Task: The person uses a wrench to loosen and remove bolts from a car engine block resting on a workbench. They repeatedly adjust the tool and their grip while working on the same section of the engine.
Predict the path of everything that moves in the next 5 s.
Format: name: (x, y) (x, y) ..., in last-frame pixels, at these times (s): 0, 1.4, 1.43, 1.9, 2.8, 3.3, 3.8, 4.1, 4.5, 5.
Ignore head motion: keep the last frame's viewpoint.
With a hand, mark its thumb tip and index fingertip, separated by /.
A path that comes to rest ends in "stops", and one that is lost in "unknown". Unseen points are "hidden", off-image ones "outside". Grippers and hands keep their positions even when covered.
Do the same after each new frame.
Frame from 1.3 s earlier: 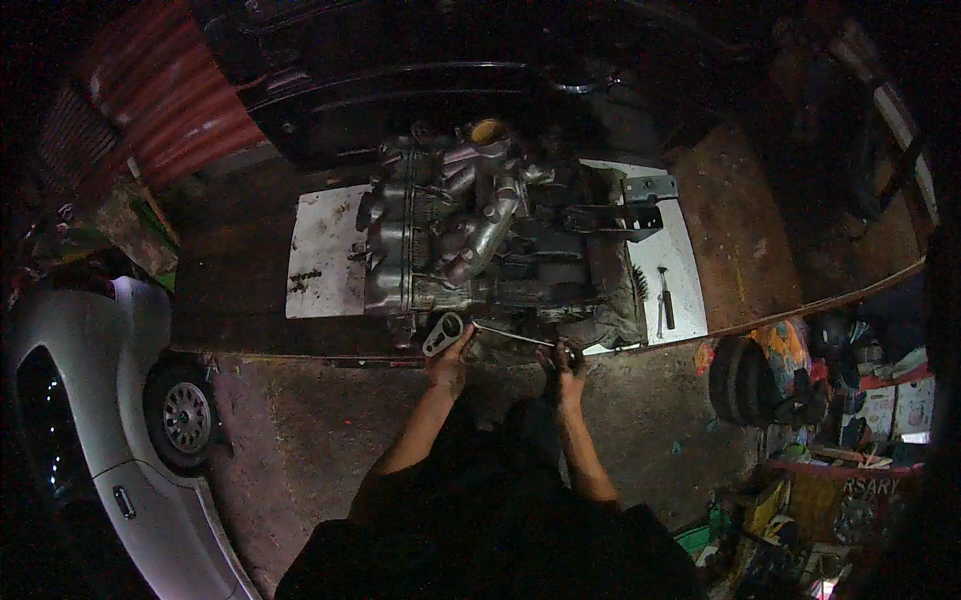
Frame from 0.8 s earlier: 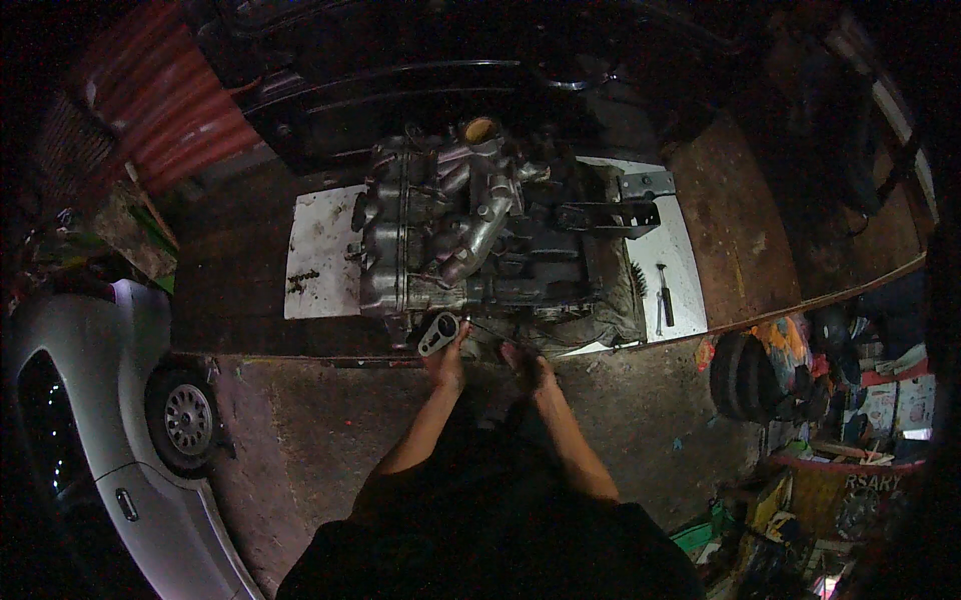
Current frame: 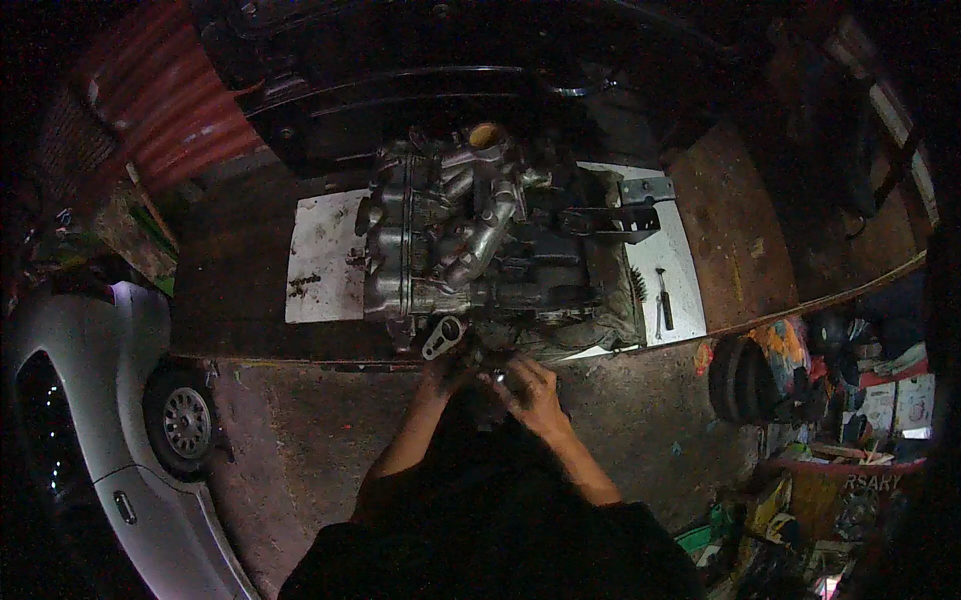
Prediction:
long silver wrench: (490, 363) (494, 342) (496, 341) (521, 331) (509, 342) (499, 343) (518, 332) (497, 357) (516, 334) (500, 330)
left hand: (453, 337)/(461, 325) (455, 336)/(449, 326) (462, 334)/(453, 326) (464, 332)/(464, 328) (452, 339)/(448, 329) (469, 334)/(453, 326) (472, 334)/(462, 328) (464, 335)/(476, 327) (481, 330)/(480, 327) (479, 325)/(481, 321)
right hand: (498, 379)/(509, 358) (521, 362)/(506, 350) (519, 363)/(505, 352) (558, 334)/(557, 330) (536, 348)/(522, 346) (527, 354)/(510, 344) (548, 332)/(540, 328) (509, 367)/(513, 348) (545, 341)/(547, 339) (531, 342)/(525, 335)

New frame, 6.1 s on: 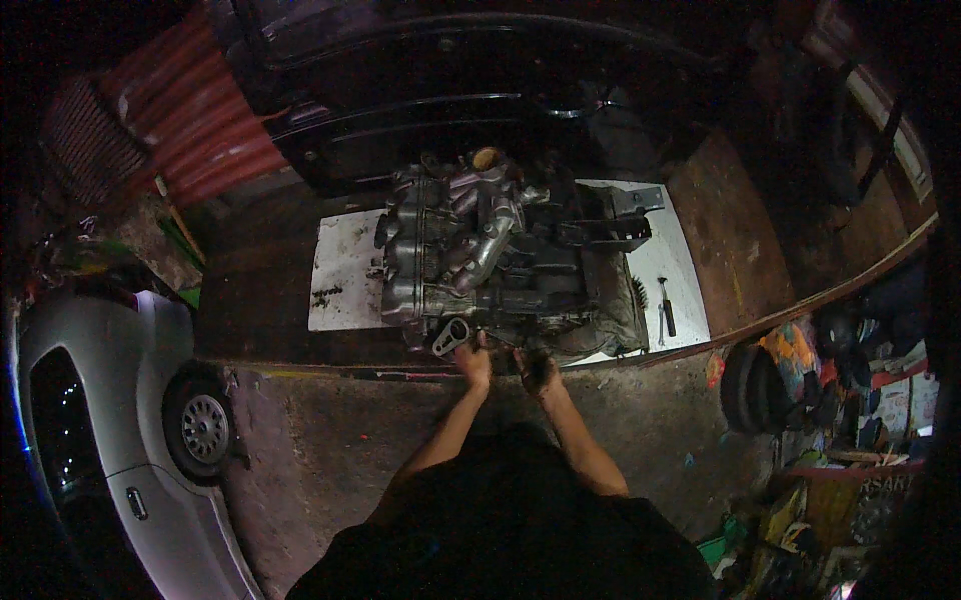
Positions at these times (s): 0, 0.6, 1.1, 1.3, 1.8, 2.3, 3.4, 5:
long silver wrench: (510, 345) (504, 346) (518, 334) (504, 340) (523, 343) (514, 341) (511, 354) (489, 354)
left hand: (484, 332)/(479, 336) (472, 331)/(463, 328) (473, 349)/(472, 348) (454, 361)/(455, 357) (423, 378)/(417, 372) (448, 352)/(438, 324) (446, 353)/(445, 329) (446, 357)/(442, 334)
right hand: (530, 354)/(521, 345) (535, 350)/(518, 341) (524, 338)/(514, 334) (491, 346)/(503, 330) (536, 340)/(533, 338) (526, 343)/(521, 337) (505, 360)/(516, 342) (515, 354)/(504, 347)

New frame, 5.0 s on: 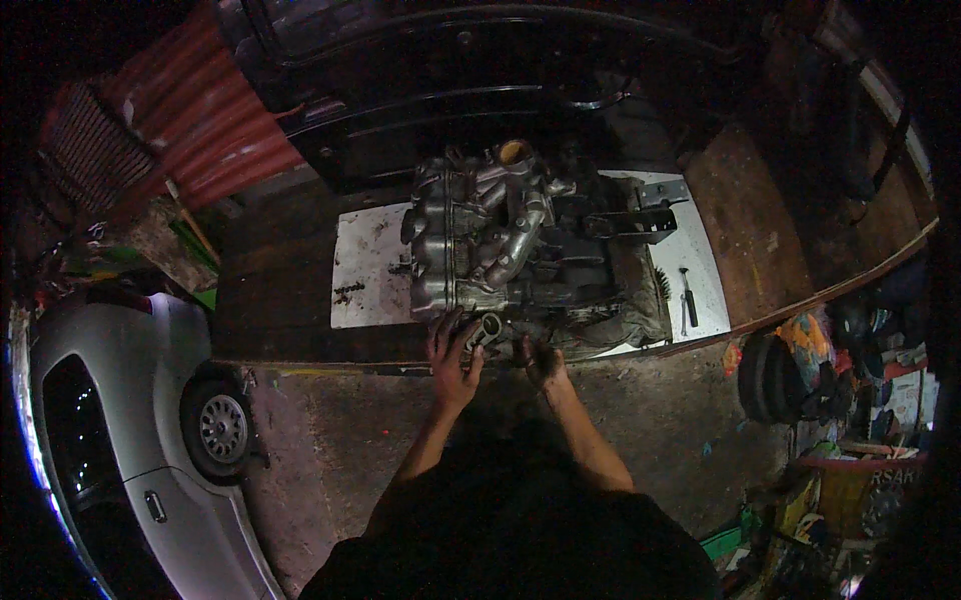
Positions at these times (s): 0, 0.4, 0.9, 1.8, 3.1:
long silver wrench: (520, 342) (520, 334) (557, 327) (503, 336) (544, 329)
right hand: (546, 342)/(534, 335) (526, 333)/(527, 320) (571, 325)/(570, 317) (510, 337)/(515, 316) (567, 330)/(557, 330)

